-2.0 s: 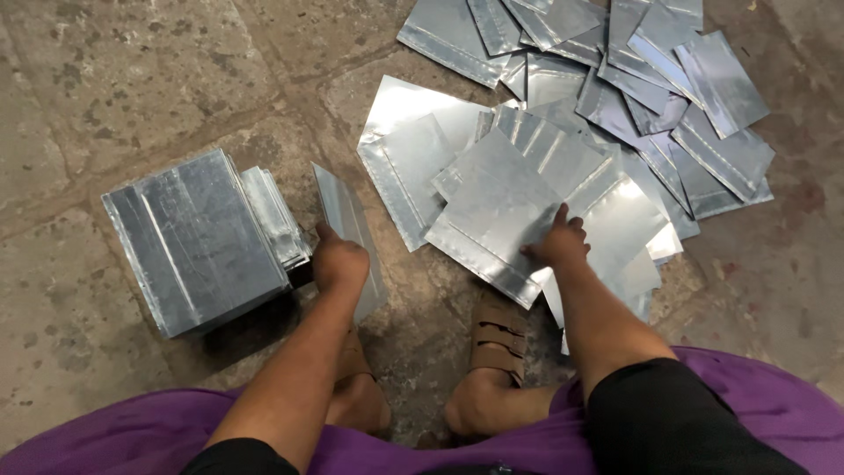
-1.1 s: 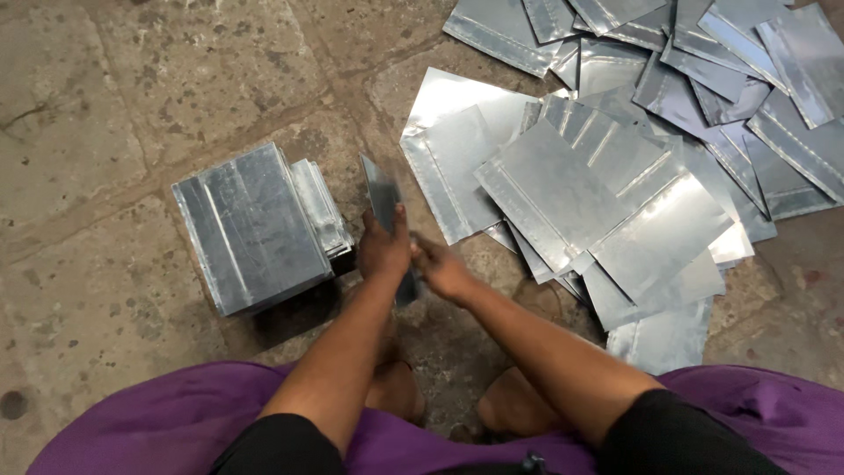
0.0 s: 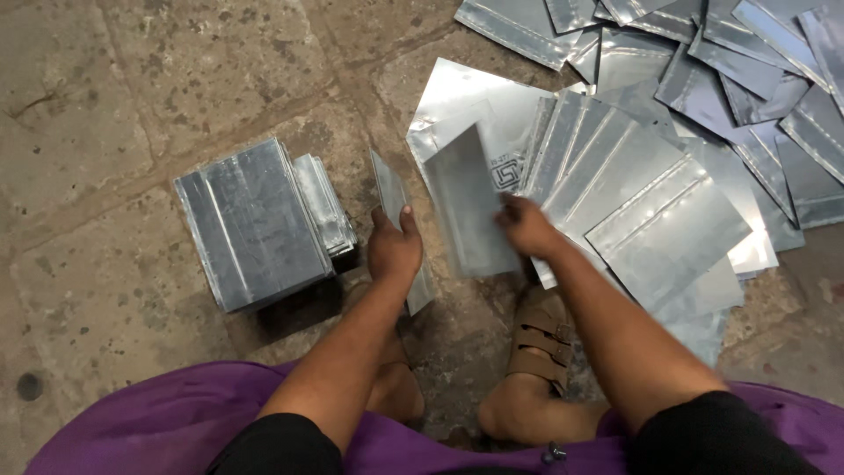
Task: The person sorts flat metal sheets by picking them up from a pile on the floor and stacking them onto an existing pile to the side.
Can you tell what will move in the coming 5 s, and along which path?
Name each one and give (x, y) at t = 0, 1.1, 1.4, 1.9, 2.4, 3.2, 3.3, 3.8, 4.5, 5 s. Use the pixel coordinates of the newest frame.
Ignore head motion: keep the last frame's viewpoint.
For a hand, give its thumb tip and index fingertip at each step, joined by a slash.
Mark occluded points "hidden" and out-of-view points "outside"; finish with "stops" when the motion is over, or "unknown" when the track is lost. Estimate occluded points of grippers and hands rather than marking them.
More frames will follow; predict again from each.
bundle of metal sheets: (398, 222) (394, 210) (392, 207) (388, 202) (387, 197) (387, 196) (386, 197) (386, 196) (378, 185) (384, 184)
seamed metal sheet: (666, 235) (675, 223) (654, 202) (622, 181) (621, 173) (619, 174) (621, 174) (619, 175) (526, 174) (394, 189)
left hand: (408, 209)/(382, 212) (393, 217)/(365, 194) (389, 215)/(366, 194) (384, 209)/(360, 189) (383, 206)/(356, 183) (384, 203)/(358, 176) (383, 204)/(356, 180) (383, 204)/(353, 179) (383, 175)/(363, 174) (396, 163)/(352, 164)
right hand: (497, 214)/(502, 193) (716, 238)/(722, 249) (692, 213)/(708, 213) (692, 193)/(709, 189) (684, 162)/(715, 164) (697, 155)/(711, 157) (702, 156)/(715, 151) (721, 141)/(722, 141) (581, 91)/(594, 84) (399, 119)/(411, 116)

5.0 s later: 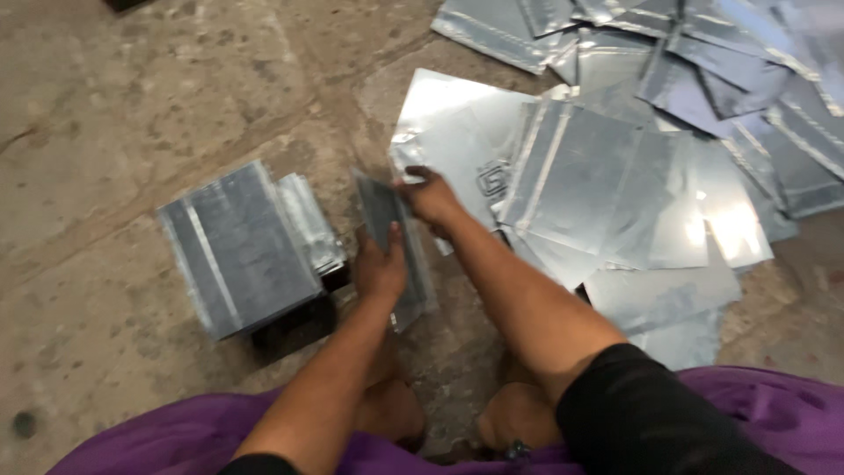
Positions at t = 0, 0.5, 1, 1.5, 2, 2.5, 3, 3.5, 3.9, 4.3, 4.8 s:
bundle of metal sheets: (388, 240) (386, 236) (388, 230) (385, 229) (384, 231) (384, 225) (385, 222) (381, 218) (380, 221) (372, 223) (371, 219)
seamed metal sheet: (574, 178) (573, 170) (556, 159) (394, 210) hidden hidden hidden hidden hidden hidden hidden
seamed metal sheet: hidden hidden hidden (596, 201) (590, 198) (586, 184) (517, 153) (443, 168) (429, 182) (420, 196) (399, 199)
left hand: (397, 224)/(359, 223) (385, 248)/(357, 224) (390, 239)/(366, 223) (408, 220)/(370, 224) (384, 238)/(359, 216) (385, 239)/(363, 220) (391, 239)/(370, 221) (392, 239)/(363, 218) (391, 239)/(364, 217) (383, 240)/(357, 219) (388, 212)/(362, 215)
right hand: (397, 184)/(407, 175) (627, 141)/(645, 136) (593, 129)/(596, 119) (413, 195)/(413, 179) (637, 185)/(674, 182) (657, 168)/(663, 178) (563, 120)/(575, 137) (470, 179)/(482, 177) (463, 193)/(467, 168) (436, 183)/(457, 176) (394, 190)/(413, 185)

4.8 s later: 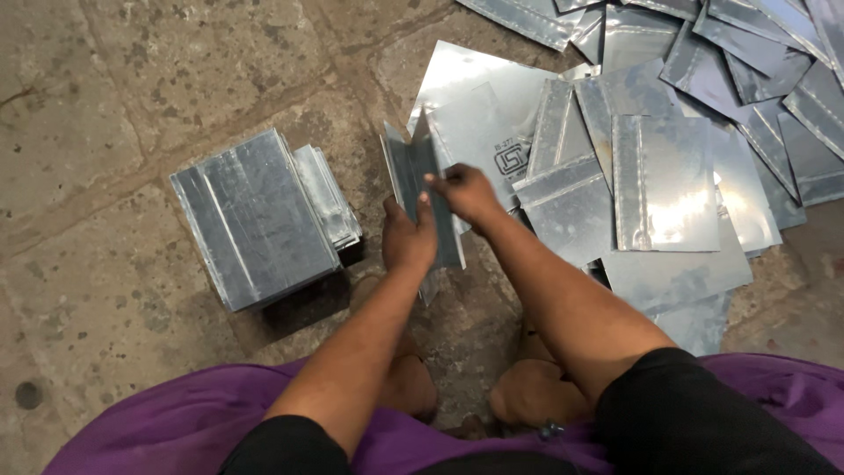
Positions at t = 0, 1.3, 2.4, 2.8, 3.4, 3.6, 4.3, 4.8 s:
bundle of metal sheets: (407, 205) (409, 197) (427, 198) (420, 191) (406, 193) (407, 191) (403, 193) (414, 188)
left hand: (426, 199)/(398, 200) (422, 197)/(398, 196) (417, 206)/(414, 194) (429, 190)/(417, 186) (414, 208)/(407, 199) (415, 201)/(405, 189) (407, 199)/(387, 186) (419, 196)/(394, 183)
right hand: (430, 178)/(444, 174) (381, 111)/(388, 138) (430, 121)/(415, 112) (391, 102)/(388, 109) (455, 230)/(440, 263) (450, 212)/(413, 240) (527, 153)/(529, 157) (674, 184)/(748, 174)

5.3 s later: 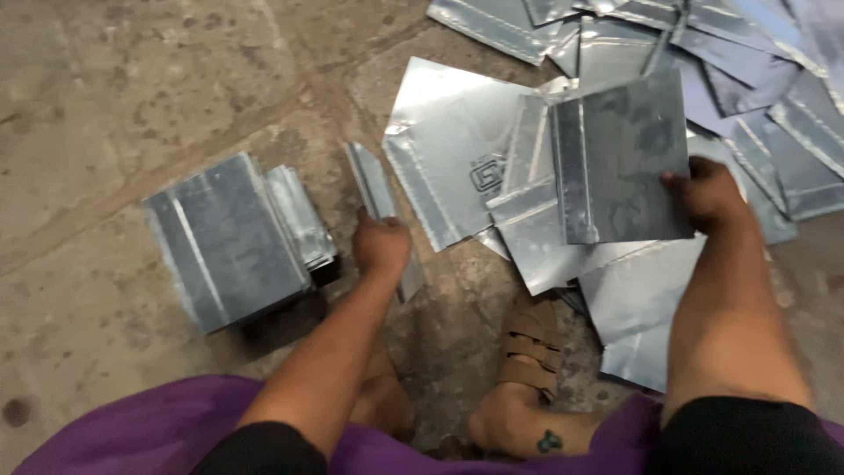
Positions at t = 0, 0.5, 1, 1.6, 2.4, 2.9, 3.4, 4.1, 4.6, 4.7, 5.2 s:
shiny seamed metal sheet: (624, 158) (407, 216) hidden hidden hidden hidden hidden hidden hidden hidden hidden
stained metal sheet: (604, 111) (604, 111) (610, 153) (567, 116) hidden hidden hidden hidden hidden hidden hidden
seamed metal sheet: (543, 235) (543, 235) (543, 235) (543, 235) (543, 235) (543, 235) (569, 226) (459, 196) (512, 168) (520, 156) (450, 210)
left hand: (385, 218)/(365, 211) (384, 199)/(353, 197) (380, 228)/(345, 205) (382, 224)/(357, 198) (398, 220)/(356, 204) (386, 231)/(355, 207) (393, 228)/(360, 204) (381, 212)/(355, 200) stops
right hand: (660, 174)/(670, 169) (412, 218)/(415, 196) (620, 152)/(672, 135) (604, 150)/(604, 146) (428, 236)/(416, 241) (618, 260)/(618, 272) (571, 252)/(567, 259) (492, 206)/(488, 205) (549, 178)/(546, 168) (544, 176)/(544, 164) (471, 198)/(449, 201)

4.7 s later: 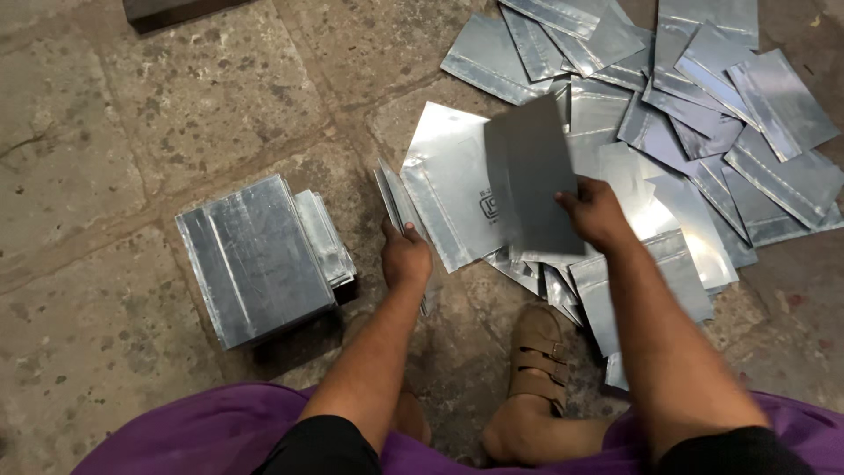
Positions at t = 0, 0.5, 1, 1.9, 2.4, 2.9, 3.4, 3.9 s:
seamed metal sheet: (534, 178) (473, 221) (429, 210) hidden hidden hidden hidden hidden
seamed metal sheet: (564, 181) (564, 181) (564, 181) (564, 181) (549, 195) (491, 187) (482, 168) hidden
left hand: (409, 225)/(387, 214) (406, 223)/(384, 212) (430, 218)/(388, 211) (413, 236)/(381, 216) (416, 235)/(387, 214) (417, 231)/(388, 211) (419, 226)/(392, 208) (425, 224)/(391, 208)
right hand: (557, 195)/(556, 185) (494, 211)/(474, 215) (434, 218)/(425, 224) (475, 199)/(476, 192) (564, 203)/(603, 202) (521, 180)/(547, 175) (505, 172)/(505, 158) (468, 201)/(468, 194)

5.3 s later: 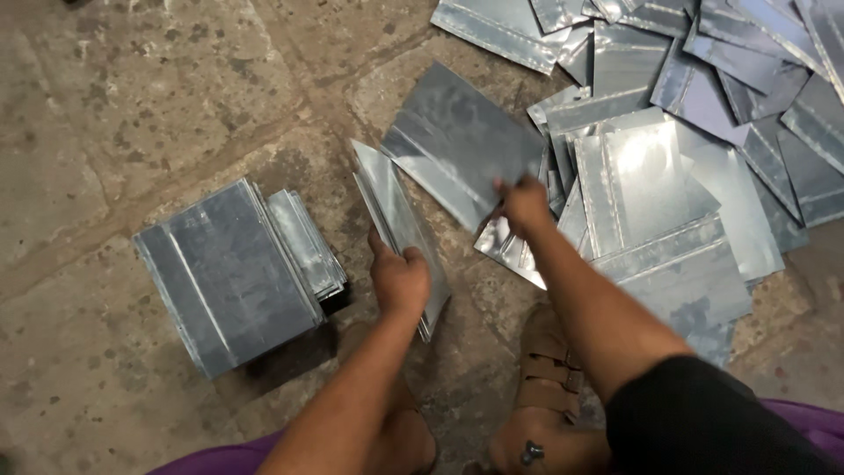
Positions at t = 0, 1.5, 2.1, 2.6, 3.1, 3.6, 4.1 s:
bundle of metal sheets: (400, 235) (407, 249) (408, 245) (411, 245) (411, 241) (410, 252) (414, 250)
seamed metal sheet: (675, 277) (675, 277) (675, 277) (665, 295) (583, 205) hidden hidden
shiny seamed metal sheet: (636, 182) (636, 182) (636, 182) (636, 182) (636, 182) (636, 182) (635, 206)
left hand: (406, 248)/(370, 218) (415, 249)/(372, 220) (414, 253)/(371, 226) (416, 251)/(374, 225) (416, 243)/(379, 220) (424, 241)/(373, 225) (414, 249)/(377, 226)
right hand: (495, 178)/(498, 179) (373, 176)/(368, 170) (507, 219)/(512, 200) (679, 313)/(690, 317) (620, 213)/(639, 185) (492, 229)/(499, 212) (643, 234)/(711, 218)

